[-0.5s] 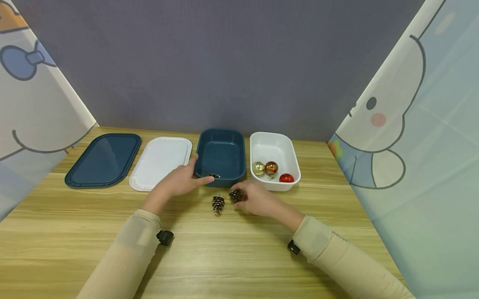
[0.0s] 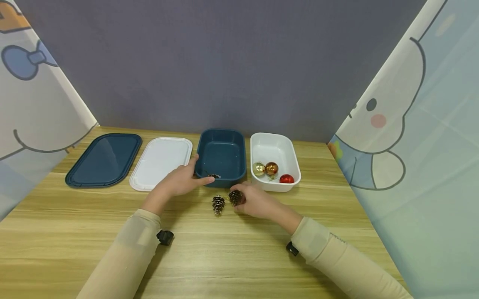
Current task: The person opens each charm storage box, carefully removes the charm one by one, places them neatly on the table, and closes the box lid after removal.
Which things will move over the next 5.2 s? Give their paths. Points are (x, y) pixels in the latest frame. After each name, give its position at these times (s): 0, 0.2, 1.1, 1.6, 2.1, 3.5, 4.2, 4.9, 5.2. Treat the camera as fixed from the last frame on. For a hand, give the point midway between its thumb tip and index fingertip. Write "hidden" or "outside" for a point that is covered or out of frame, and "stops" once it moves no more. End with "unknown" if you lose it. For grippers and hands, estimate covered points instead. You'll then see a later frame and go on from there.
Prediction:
right hand: (230, 203) (229, 202) (229, 201) (230, 201) (229, 194) (228, 196) (228, 180) (215, 149) (215, 146)

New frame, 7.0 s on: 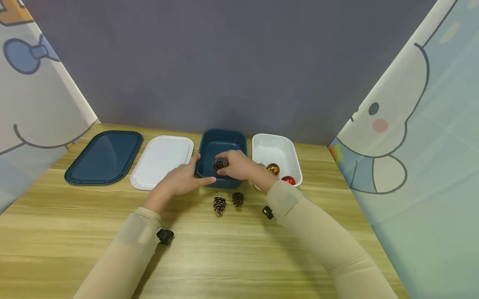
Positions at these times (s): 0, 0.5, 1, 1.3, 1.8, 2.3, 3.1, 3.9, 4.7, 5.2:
brown pine cone charm: (238, 199) (238, 199) (238, 199) (238, 199) (238, 199) (238, 199) (238, 199) (238, 199) (252, 202) (252, 203)
brown pine cone charm: (220, 165) (252, 164) (276, 183) (271, 197) (273, 202) (274, 202) (277, 201) hidden hidden (276, 200)
right hand: (213, 167) (245, 167) (266, 187) (268, 202) (271, 207) (273, 207) (276, 205) (240, 197) (248, 209) (271, 159)

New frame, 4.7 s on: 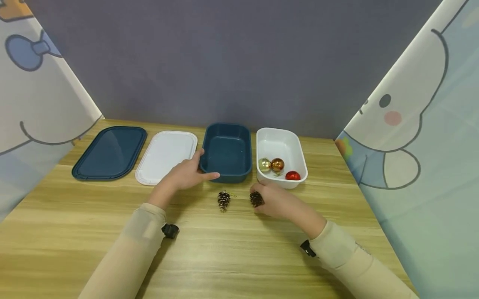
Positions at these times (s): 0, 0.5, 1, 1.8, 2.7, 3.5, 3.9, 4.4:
red ball ornament: (293, 176) (293, 176) (292, 176) (294, 170) (264, 159) (237, 188) (232, 196) (222, 216)
right hand: (252, 205) (275, 156) (294, 174) (293, 170) (263, 162) (234, 192) (228, 201) (217, 222)

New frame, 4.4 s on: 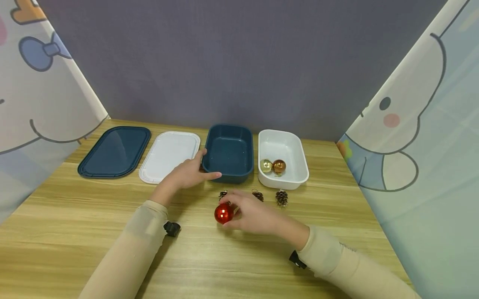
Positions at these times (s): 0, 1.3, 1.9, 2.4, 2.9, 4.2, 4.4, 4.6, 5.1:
red ball ornament: (224, 213) (221, 234) stops
right hand: (219, 220) (212, 243) stops

